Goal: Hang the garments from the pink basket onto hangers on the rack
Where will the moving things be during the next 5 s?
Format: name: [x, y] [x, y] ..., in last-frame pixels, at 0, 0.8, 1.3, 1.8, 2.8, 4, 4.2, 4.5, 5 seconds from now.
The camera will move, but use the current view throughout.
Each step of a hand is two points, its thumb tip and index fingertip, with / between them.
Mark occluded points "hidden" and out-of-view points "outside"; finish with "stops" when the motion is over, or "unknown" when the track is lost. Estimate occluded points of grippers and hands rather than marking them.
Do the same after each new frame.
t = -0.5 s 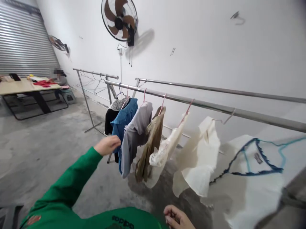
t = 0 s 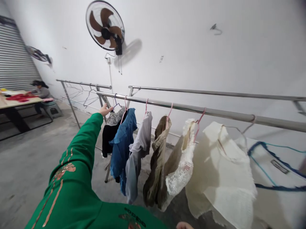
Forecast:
white top with navy trim: [282, 200] [282, 200] [282, 200] [282, 200] [277, 194] hidden outside hidden hidden
plain cream top: [222, 175] [222, 175] [222, 175] [222, 175] [222, 175] [222, 175] [222, 175] [222, 175] [227, 166]
olive brown garment: [157, 162] [157, 162] [172, 155] [257, 153] stops
light grey garment: [138, 156] [140, 155] [163, 170] [244, 172] stops
blue garment: [122, 146] [128, 165] [157, 182] [261, 202] stops
black top with lace panel: [110, 135] [128, 149] [156, 155] [205, 160] stops
turquoise hanger: [282, 162] [282, 162] [282, 162] [282, 162] outside outside stops
pale pink thin hanger: [237, 135] [237, 135] [237, 135] [237, 135] [237, 135] [237, 135] [237, 135] [237, 135] [258, 139]
pink hanger: [168, 121] [168, 121] [179, 119] [210, 122] [210, 122] hidden hidden hidden hidden
pink hanger: [146, 111] [147, 113] [179, 120] hidden hidden hidden hidden hidden hidden
light pink hanger: [125, 113] [145, 112] [179, 118] hidden hidden hidden hidden hidden hidden
purple hanger: [116, 107] [143, 110] [171, 113] [185, 120] stops
left hand: [114, 108]/[109, 104] [147, 117]/[149, 104] [178, 122]/[181, 112] [210, 130]/[216, 109] outside/[297, 226] [257, 226]/outside [245, 199]/[249, 200] [246, 165]/[230, 145] [240, 183]/[240, 186]

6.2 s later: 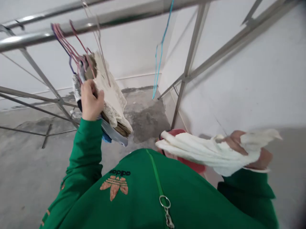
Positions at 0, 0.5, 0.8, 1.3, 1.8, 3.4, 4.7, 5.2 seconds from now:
plain cream top: [215, 153] [182, 148] hidden hidden hidden hidden hidden hidden
cream lace top: [111, 99] [113, 96] [114, 103] [110, 95] [114, 100] [152, 141] hidden hidden
pale pink thin hanger: [101, 54] [101, 54] [101, 54] [101, 54] [101, 54] [110, 74] [190, 50] [190, 50]
dark pink hanger: [87, 54] [93, 61] [88, 65] [86, 70] [85, 70] [90, 42] [186, 49] [186, 49]
right hand: [248, 128]/[235, 143] [179, 135]/[182, 134] [151, 129]/[149, 126] [109, 120]/[106, 102] [107, 108]/[105, 104] [161, 139]/[157, 136] unknown

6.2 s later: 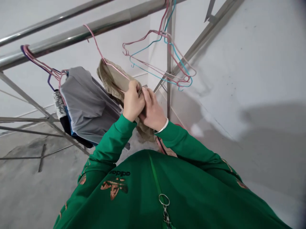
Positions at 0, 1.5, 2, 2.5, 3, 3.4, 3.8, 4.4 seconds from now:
light grey garment: [88, 108] [88, 108] [88, 108] [88, 108] [92, 111] [102, 111] [103, 113] [113, 130]
pink hanger: [112, 73] [108, 75] [118, 93] [115, 79] [112, 78] stops
pink hanger: [58, 76] [58, 76] [58, 76] [58, 76] [60, 81] [69, 78] [70, 78] [78, 90]
left hand: [146, 87]/[140, 89] [89, 105]/[96, 69] [134, 119]/[120, 96] [136, 120]/[132, 105] [88, 119]/[78, 111] [101, 99]/[88, 95] [104, 105]/[96, 106] [128, 127]/[125, 112]

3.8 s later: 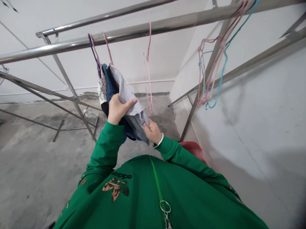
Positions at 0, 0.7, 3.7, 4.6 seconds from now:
light grey garment: [131, 108] [142, 127] hidden [175, 159]
pink hanger: [149, 76] [149, 76] [149, 76] [159, 65]
pink hanger: [113, 67] [123, 80] [127, 76] [150, 57]
left hand: [134, 100]/[125, 99] [155, 129]/[157, 113] [147, 113]/[143, 106] [106, 101]/[105, 92]
right hand: [144, 124]/[141, 124] [153, 134]/[143, 132] unknown

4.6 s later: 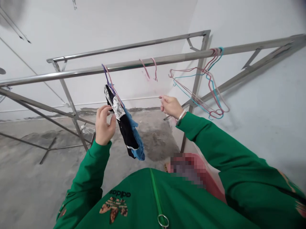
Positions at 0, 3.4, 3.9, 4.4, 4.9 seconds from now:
blue garment: [136, 137] [201, 171] [179, 173] hidden hidden
black top with lace panel: [124, 124] [124, 124] [124, 124] [120, 116] [116, 121]
pink hanger: [158, 86] [197, 95] stops
pink hanger: [149, 80] [194, 98] stops
purple hanger: [108, 81] [108, 81] [108, 81] [108, 90] [107, 96]
left hand: [114, 116]/[114, 108] [164, 165]/[162, 163] [85, 115]/[83, 109] [115, 112]/[109, 114] [109, 131]/[110, 132]
right hand: [161, 101]/[156, 100] [202, 168]/[201, 164] [158, 156]/[155, 154] [123, 132]/[122, 117] [118, 131]/[116, 126]

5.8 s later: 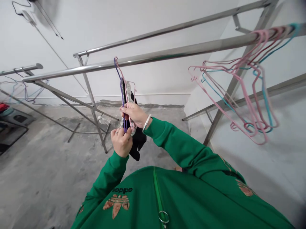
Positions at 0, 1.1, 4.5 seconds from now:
black top with lace panel: [134, 127] [131, 146] [220, 191]
light pink hanger: [128, 99] [137, 88] hidden
purple hanger: [123, 102] [138, 95] hidden
left hand: [128, 132]/[131, 130] [115, 134]/[116, 133] [150, 171]/[149, 173]
right hand: [119, 108]/[121, 110] [139, 93]/[139, 92] unknown

